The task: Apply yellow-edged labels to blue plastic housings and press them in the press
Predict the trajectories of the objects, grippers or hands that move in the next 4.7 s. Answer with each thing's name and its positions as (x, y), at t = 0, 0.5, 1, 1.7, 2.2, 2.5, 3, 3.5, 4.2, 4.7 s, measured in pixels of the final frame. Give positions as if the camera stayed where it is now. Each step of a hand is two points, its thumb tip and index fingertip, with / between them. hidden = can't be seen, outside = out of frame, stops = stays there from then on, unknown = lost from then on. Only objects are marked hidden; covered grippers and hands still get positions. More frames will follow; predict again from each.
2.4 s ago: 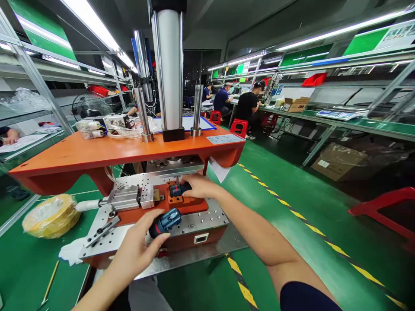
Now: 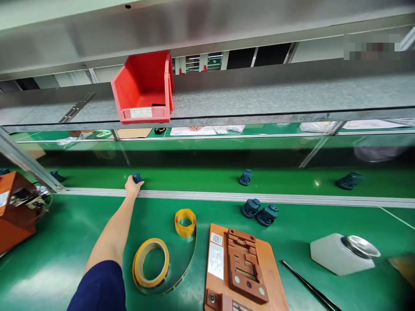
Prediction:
blue plastic housing: (137, 178) (148, 182) stops
blue plastic housing: (246, 177) (246, 177) (249, 176) (249, 255) (242, 254) stops
black tweezers: (311, 287) (311, 287) (311, 287) (311, 287) (311, 287) (311, 287) (328, 302) (314, 294) (345, 276) (232, 219)
roll of yellow-edged labels: (152, 263) (152, 263) (152, 263) (152, 263) (152, 263) (152, 263) (152, 263) (152, 263) (155, 266) (157, 270)
clear hinged jig lid: hidden hidden hidden outside outside outside outside (249, 285) stops
left hand: (141, 174)/(137, 173) (225, 167)/(222, 163) (254, 168)/(249, 165) (222, 250)/(220, 239) outside outside outside (226, 256)/(224, 242) (194, 224)/(189, 215) (189, 233)/(185, 232)

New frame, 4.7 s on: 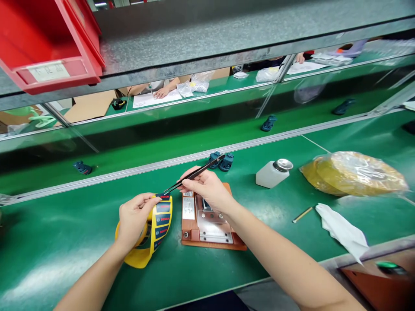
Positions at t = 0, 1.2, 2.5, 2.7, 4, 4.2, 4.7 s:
black tweezers: (194, 174) (238, 177) (235, 179) (236, 178) (275, 218) stops
clear hinged jig lid: (213, 220) (213, 220) (213, 220) (213, 220) (218, 269) stops
left hand: (158, 197)/(156, 198) (214, 245)/(214, 225) (218, 244)/(218, 223) (220, 242)/(218, 216) (212, 290)/(233, 292) (217, 289)/(227, 276) (218, 280)/(227, 268)
right hand: (182, 181)/(183, 178) (226, 183)/(227, 185) (225, 186)/(225, 188) (224, 186)/(224, 188) (242, 215)/(231, 204) (226, 216)/(212, 209) (219, 212)/(207, 207)

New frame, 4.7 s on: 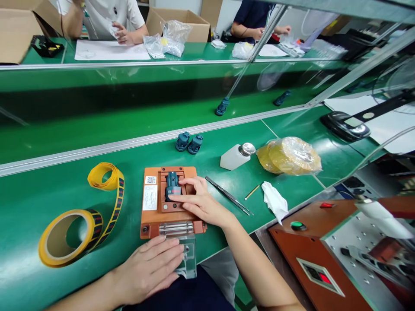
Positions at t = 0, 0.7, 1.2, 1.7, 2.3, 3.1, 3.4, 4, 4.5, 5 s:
blue plastic housing: (172, 186) (175, 184) (203, 184) (202, 187) (182, 187) (195, 187) (204, 188) (204, 188) (225, 189) (220, 195)
left hand: (175, 269)/(185, 257) (167, 189)/(167, 173) (211, 183)/(208, 164) (213, 184)/(209, 164) (198, 171)/(190, 180) (212, 175)/(200, 172) (241, 214)/(214, 169) (230, 196)/(208, 164) (240, 202)/(217, 167) (234, 194)/(219, 173)
right hand: (182, 200)/(170, 195) (172, 197)/(180, 184) (214, 206)/(208, 195) (228, 189)/(214, 195) (201, 198)/(192, 202) (203, 214)/(204, 185) (207, 216)/(218, 185) (211, 218)/(216, 187) (233, 210)/(261, 201) (221, 214)/(244, 205)

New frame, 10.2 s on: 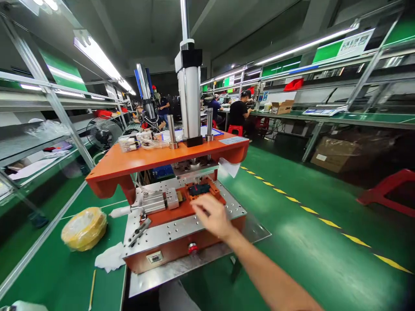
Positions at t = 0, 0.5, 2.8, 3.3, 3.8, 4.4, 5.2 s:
blue plastic housing: (38, 219) (38, 219) (38, 219) (38, 219) outside hidden outside
right hand: (192, 211)/(187, 210) (203, 188)/(201, 182) unknown

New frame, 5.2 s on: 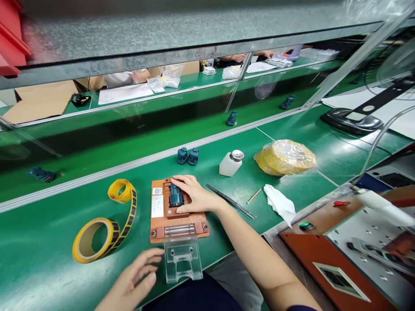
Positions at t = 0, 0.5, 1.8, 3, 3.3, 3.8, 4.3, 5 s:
black tweezers: (230, 200) (224, 197) (156, 182) (194, 169) (193, 170) (192, 171) (192, 170) (199, 166)
roll of yellow-edged labels: (95, 240) (95, 240) (94, 250) (105, 229) (99, 235) stops
clear hinged jig lid: (183, 260) (179, 210) stops
left hand: (155, 269)/(163, 255) (156, 207)/(167, 200) (119, 210)/(118, 209) (137, 194)/(130, 183) (180, 240)/(183, 221) (178, 236)/(184, 220) (178, 233)/(184, 216) (178, 238)/(181, 204)
right hand: (176, 213)/(169, 180) (225, 199)/(227, 193) (146, 191)/(149, 184) (182, 180)/(187, 180) (181, 180)/(186, 180) (181, 181)/(186, 181) (182, 181)/(186, 180) (188, 175)/(193, 174)

